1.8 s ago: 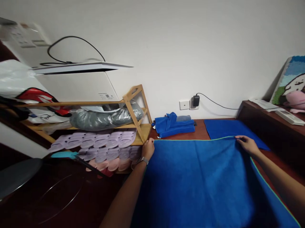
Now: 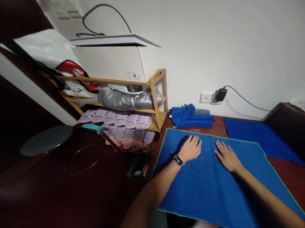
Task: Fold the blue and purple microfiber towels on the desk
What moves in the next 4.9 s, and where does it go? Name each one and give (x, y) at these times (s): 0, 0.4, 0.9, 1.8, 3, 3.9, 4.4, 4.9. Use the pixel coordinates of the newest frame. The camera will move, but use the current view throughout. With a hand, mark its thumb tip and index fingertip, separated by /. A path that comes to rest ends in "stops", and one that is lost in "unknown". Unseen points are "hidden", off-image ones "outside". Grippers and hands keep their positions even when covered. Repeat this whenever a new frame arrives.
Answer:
left hand: (201, 148)/(202, 141) (201, 149)/(201, 141) (201, 148)/(200, 141) (196, 144)/(197, 140) (177, 137)/(175, 129) (187, 150)/(187, 141) (182, 161)/(184, 151) (170, 167)/(169, 156)

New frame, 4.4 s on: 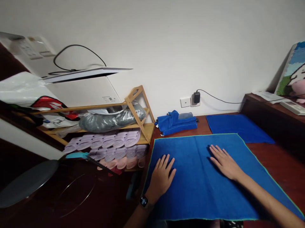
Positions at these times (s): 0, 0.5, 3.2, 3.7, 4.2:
blue towel with green trim: (204, 172) (203, 173) (175, 176) (175, 177) (160, 187)
left hand: (172, 169)/(173, 158) (161, 178)/(160, 167) unknown
right hand: (211, 158)/(209, 148) (237, 161)/(236, 151) (155, 144)/(154, 144) (152, 146)/(154, 144) (158, 133)/(161, 132)

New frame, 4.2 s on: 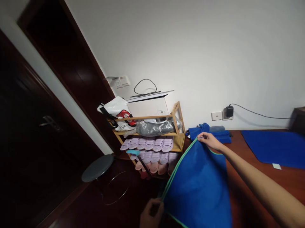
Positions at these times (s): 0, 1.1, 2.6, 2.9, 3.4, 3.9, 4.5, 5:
blue towel with green trim: (200, 187) (268, 196) (236, 186) (236, 187) (226, 189) (231, 191) (231, 191) (231, 189)
right hand: (197, 138)/(197, 138) outside (257, 176)/(260, 167) (245, 163)/(249, 156) (232, 159)/(232, 151) (241, 181)/(246, 170) (240, 170)/(246, 162) (237, 161)/(239, 153)

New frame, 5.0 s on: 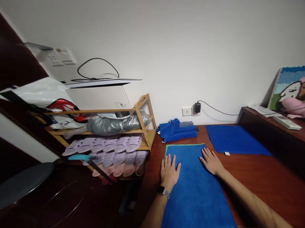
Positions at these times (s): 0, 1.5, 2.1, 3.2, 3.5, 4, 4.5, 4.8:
left hand: (179, 163)/(174, 155) (197, 149)/(194, 144) (173, 151)/(170, 145) (181, 152)/(177, 147) (176, 153)/(172, 147) (201, 161)/(196, 153) (176, 167)/(171, 157) (176, 165)/(172, 155)
right hand: (200, 156)/(202, 148) (200, 151)/(201, 143) (200, 151)/(202, 144) (200, 151)/(202, 144) (201, 153)/(202, 146) (201, 156)/(202, 148) (199, 154)/(200, 147) (203, 166)/(205, 157)

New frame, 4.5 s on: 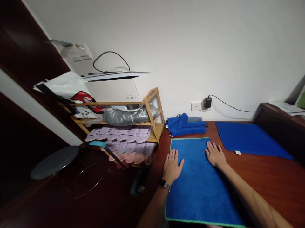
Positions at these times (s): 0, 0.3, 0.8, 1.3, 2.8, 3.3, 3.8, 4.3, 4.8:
blue towel with green trim: (196, 176) (198, 175) (199, 178) (197, 177) (195, 174) (196, 175) (196, 174) (241, 192) (263, 147)
left hand: (182, 160)/(177, 150) (183, 158)/(178, 148) (211, 171)/(205, 159) (179, 175)/(176, 161) (199, 194)/(194, 176) (173, 219)/(175, 202) unknown
right hand: (207, 150)/(208, 143) (210, 162)/(212, 153) (213, 165)/(215, 155) (215, 178)/(216, 165) (222, 193)/(222, 177) (232, 222)/(224, 201) (249, 224)/(235, 213) outside outside

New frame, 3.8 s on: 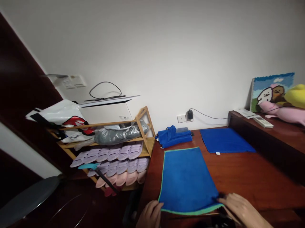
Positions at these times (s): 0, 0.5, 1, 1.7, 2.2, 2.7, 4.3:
blue towel with green trim: (186, 179) (212, 180) (230, 145) (224, 141) (228, 146) stops
crumpled royal blue towel: (171, 137) (171, 137) (171, 137) (171, 137) (171, 137) (171, 137) (178, 178)
right hand: (224, 207)/(214, 201) (280, 159)/(262, 151) (258, 105)/(256, 108) (256, 148)/(252, 148) (259, 164)/(255, 161) unknown

